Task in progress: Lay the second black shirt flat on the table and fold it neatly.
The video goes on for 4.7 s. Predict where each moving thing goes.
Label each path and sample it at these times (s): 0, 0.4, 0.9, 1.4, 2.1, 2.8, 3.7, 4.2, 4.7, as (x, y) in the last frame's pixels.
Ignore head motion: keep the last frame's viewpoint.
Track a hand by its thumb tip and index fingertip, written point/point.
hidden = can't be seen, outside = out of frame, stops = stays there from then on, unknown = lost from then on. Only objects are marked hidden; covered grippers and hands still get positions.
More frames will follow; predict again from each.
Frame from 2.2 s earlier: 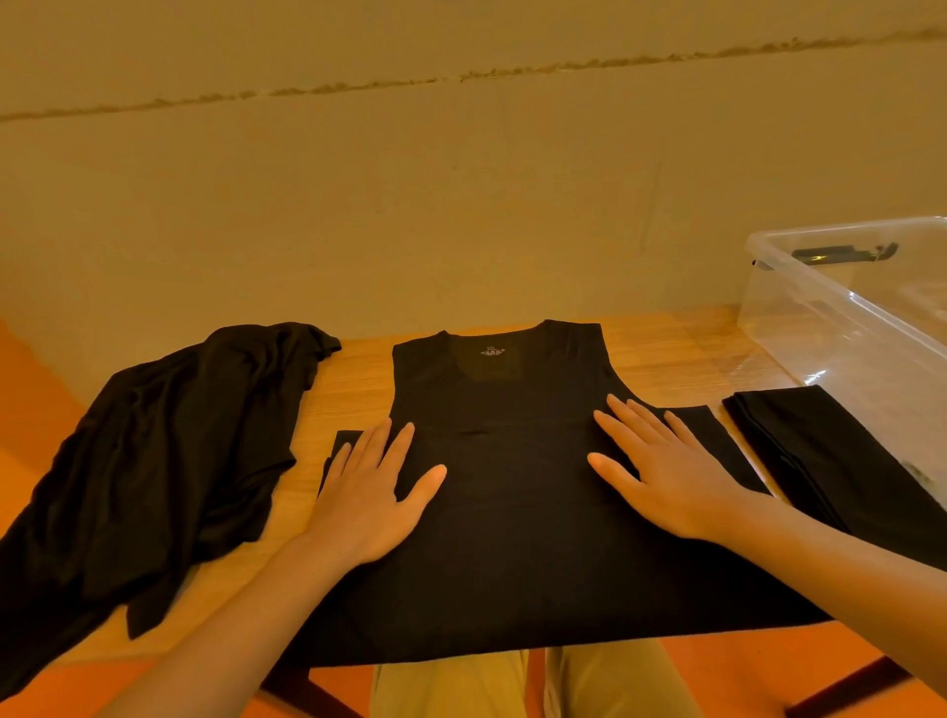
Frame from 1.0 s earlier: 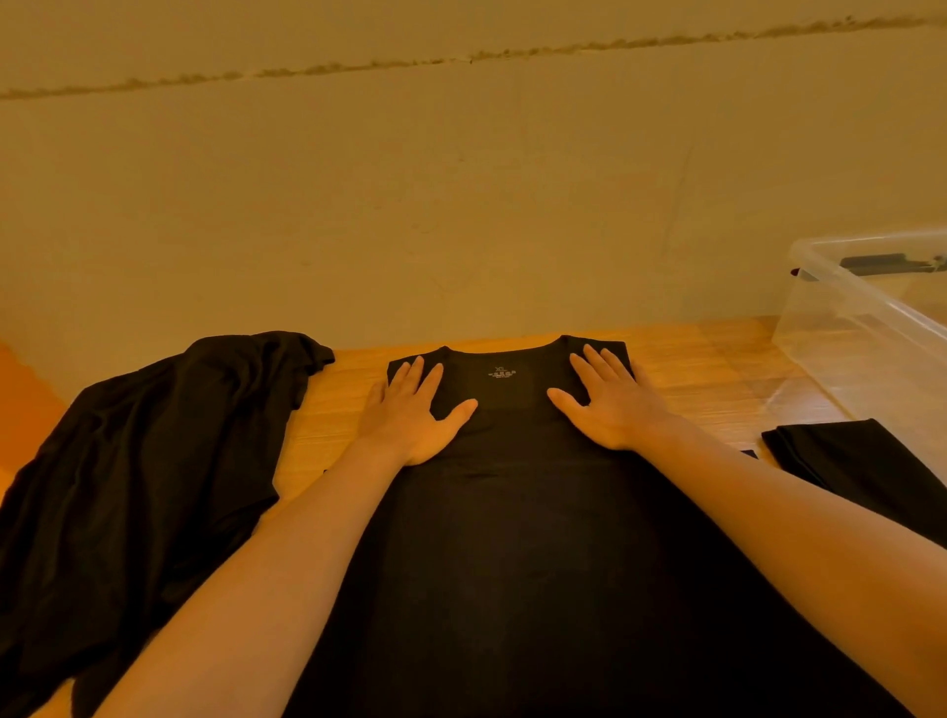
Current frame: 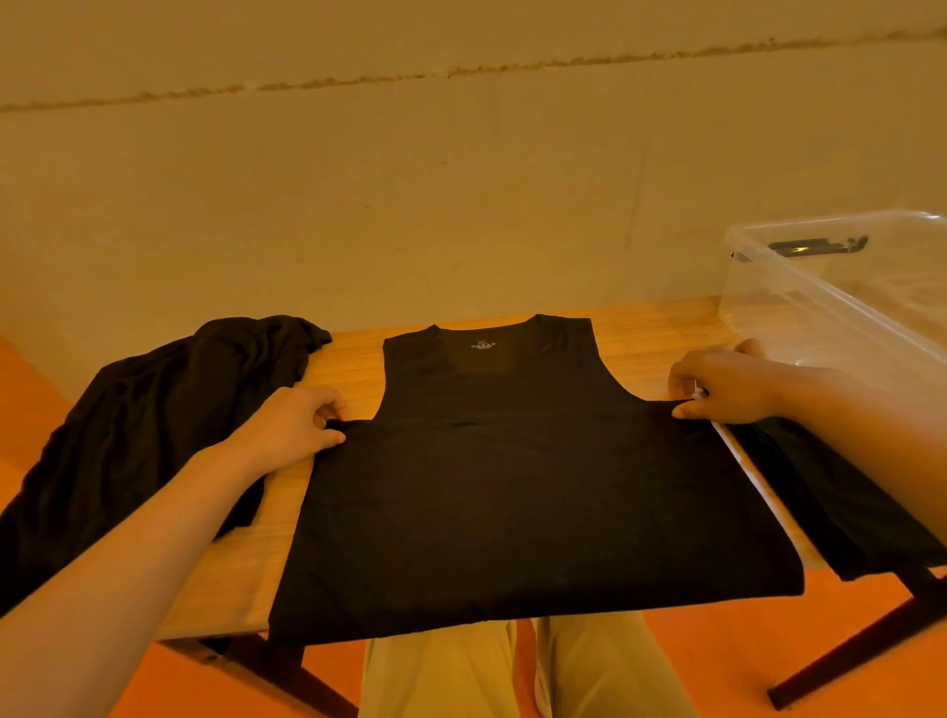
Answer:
black sleeveless shirt: (518, 489) (519, 488) (519, 485) (502, 420) (510, 422) (505, 417) (508, 412) (508, 424) (515, 484)
left hand: (343, 437)/(349, 421) (342, 429)/(342, 414) (323, 369)/(325, 360) (345, 297)/(345, 299) (460, 338)/(444, 314) (500, 364)/(482, 332) (464, 462)/(430, 408) (401, 506)/(360, 434) (348, 634)/(346, 546)
right hand: (668, 408)/(673, 397) (668, 403)/(673, 387) (674, 343)/(669, 346) (613, 269)/(616, 276) (525, 330)/(529, 306) (510, 361)/(512, 329) (556, 460)/(560, 404) (626, 491)/(633, 419) (680, 600)/(669, 506)

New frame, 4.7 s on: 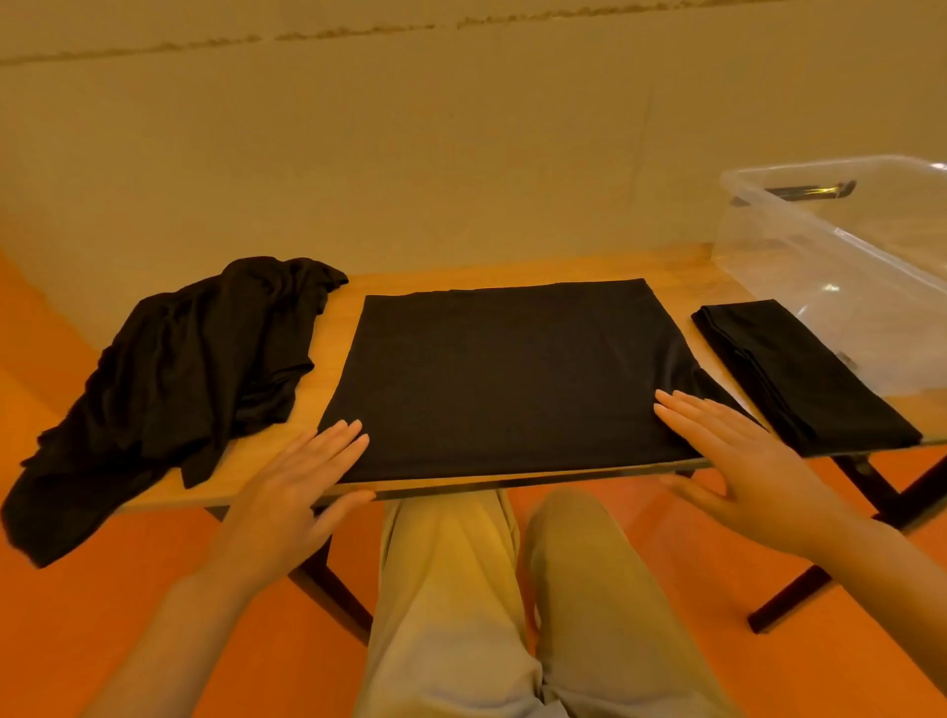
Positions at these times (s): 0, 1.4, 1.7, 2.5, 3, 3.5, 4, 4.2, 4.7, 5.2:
black sleeveless shirt: (518, 382) (521, 365) (516, 334) (509, 308) (509, 303) (516, 310) (524, 314) (500, 304) (491, 314) (488, 312)
left hand: (376, 496)/(371, 435) (301, 362)/(307, 348) (328, 285)/(331, 283) (387, 236)/(388, 245) (501, 256)/(507, 255) (500, 277)/(494, 263) (514, 283)/(518, 276) (485, 269)/(501, 268) (500, 283)/(489, 277) (488, 270)/(487, 270)
right hand: (659, 478)/(653, 403) (742, 344)/(728, 339) (686, 267)/(687, 268) (603, 225)/(609, 232) (509, 254)/(506, 262) (510, 263)/(503, 263) (511, 268)/(505, 268) (515, 278)/(511, 273) (495, 282)/(494, 266) (501, 282)/(501, 262)

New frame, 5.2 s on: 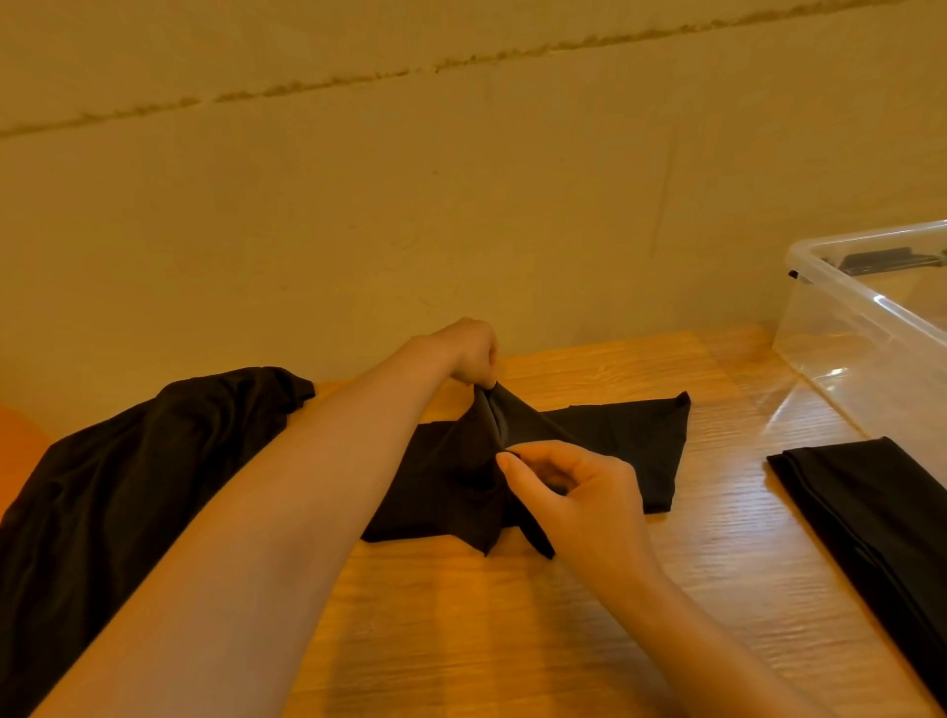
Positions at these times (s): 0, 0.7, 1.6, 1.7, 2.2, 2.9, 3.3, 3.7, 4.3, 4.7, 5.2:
black sleeveless shirt: (488, 466) (507, 423) (504, 249) (483, 249) (476, 274) (466, 198) (474, 440) (484, 557) (501, 536) (505, 574) (518, 543)
left hand: (487, 380)/(486, 378) (458, 293)/(459, 301) (301, 95)/(297, 101) (280, 89)/(283, 97) (314, 95)/(320, 118) (327, 35)/(315, 42) (387, 488)/(381, 473) (397, 706)/(391, 673) (500, 576)/(463, 495) (485, 512)/(454, 457) (476, 446)/(445, 404)
right hand: (502, 464)/(500, 446) (580, 417)/(579, 403) outside outside/(608, 15) (614, 32)/(601, 52) outside (617, 455)/(602, 440) (649, 684)/(628, 643) (526, 595)/(558, 488) (521, 536)/(556, 455) (506, 441)/(551, 387)

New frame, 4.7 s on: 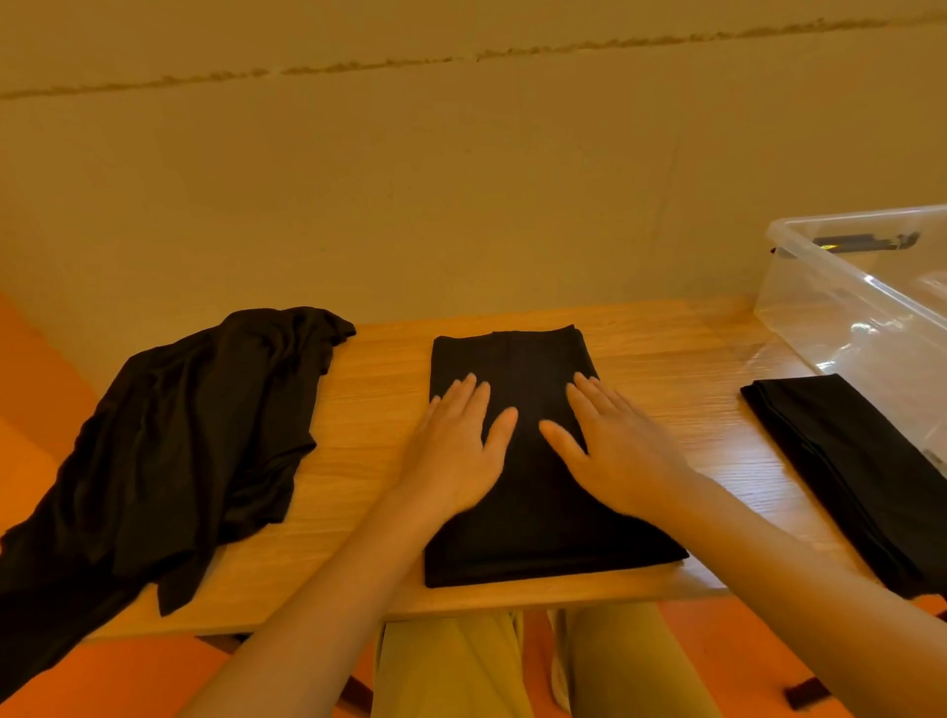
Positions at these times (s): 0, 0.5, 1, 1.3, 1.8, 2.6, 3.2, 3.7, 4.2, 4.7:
black sleeveless shirt: (525, 459) (530, 457) (540, 438) (540, 434) (535, 428) (555, 496) (551, 464) (544, 443) (541, 432) (536, 416)
left hand: (512, 407)/(485, 372) (499, 374)/(472, 343) (505, 350)/(476, 324) (492, 347)/(478, 320) (504, 547)/(511, 475) (475, 609)/(484, 575) (455, 444)/(460, 434) (458, 417)/(457, 415) (547, 456)/(531, 405) (534, 440)/(501, 393)
right hand: (542, 421)/(570, 372) (525, 371)/(563, 333) (537, 348)/(568, 317) (546, 346)/(565, 313) (630, 534)/(595, 459) (701, 618)/(672, 591) (650, 439)/(649, 429) (620, 410)/(627, 409) (554, 457)/(556, 402) (559, 442)/(570, 385)

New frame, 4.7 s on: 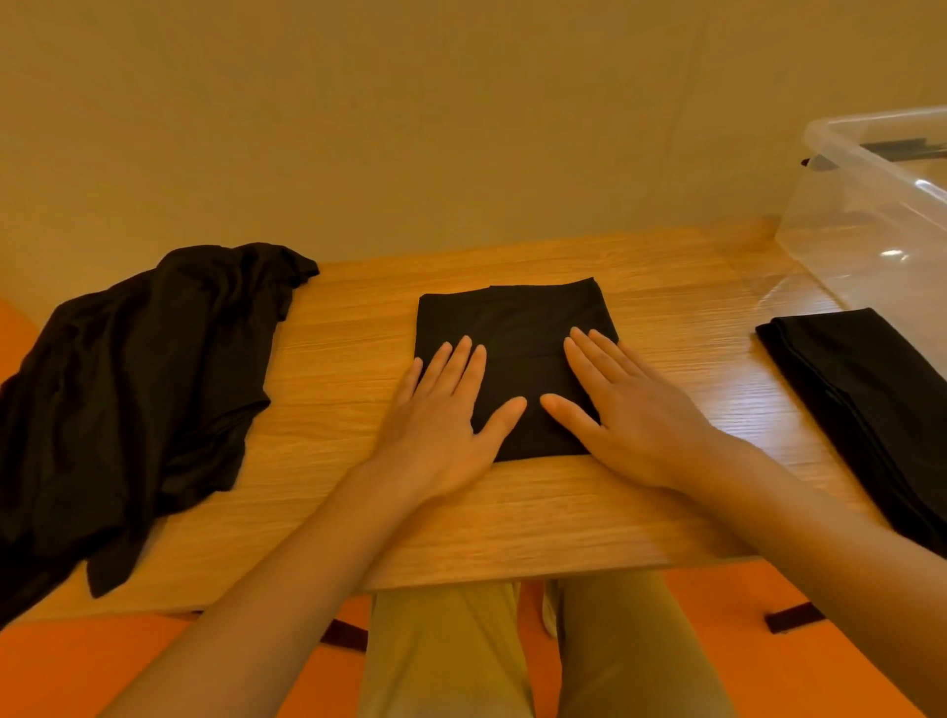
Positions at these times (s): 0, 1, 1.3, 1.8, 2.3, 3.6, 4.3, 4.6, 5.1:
black sleeveless shirt: (521, 367) (524, 364) (525, 352) (537, 409) (530, 402) (696, 248) (767, 250) (774, 250) (802, 224)
left hand: (518, 395)/(482, 341) (456, 284)/(448, 279) (450, 290)/(439, 277) (450, 453)/(457, 443) (534, 401)/(515, 343) (649, 264)/(658, 239) (714, 257)/(737, 236) (720, 258)/(740, 236) (672, 267)/(678, 243)
right hand: (546, 398)/(562, 330) (574, 278)/(579, 271) (596, 263)/(596, 246) (647, 426)/(639, 408) (550, 400)/(531, 343) (677, 292)/(693, 262) (733, 289)/(766, 263) (737, 288)/(769, 263) (699, 284)/(713, 246)

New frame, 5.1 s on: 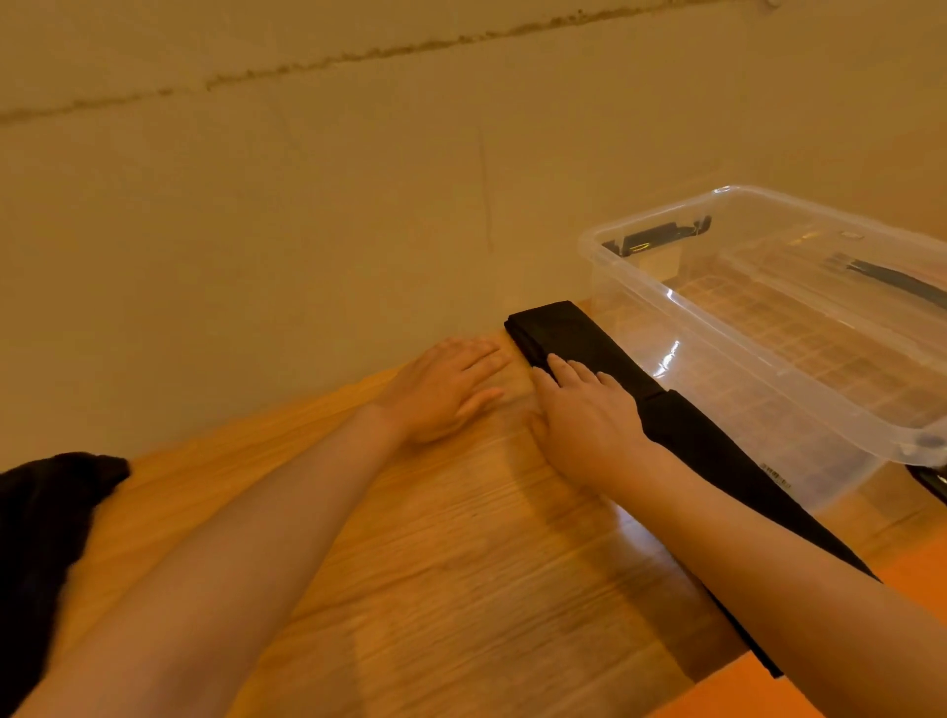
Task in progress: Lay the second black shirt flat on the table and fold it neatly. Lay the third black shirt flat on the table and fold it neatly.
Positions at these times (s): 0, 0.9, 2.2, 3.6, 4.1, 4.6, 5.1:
black sleeveless shirt: (580, 348) (520, 402) hidden hidden hidden hidden hidden
black shirt: (37, 540) (37, 540) outside outside outside outside outside
left hand: (497, 389)/(503, 356) outside/(119, 649) outside outside outside outside outside
right hand: (524, 403)/(528, 358) (178, 632)/(150, 574) outside outside outside outside outside

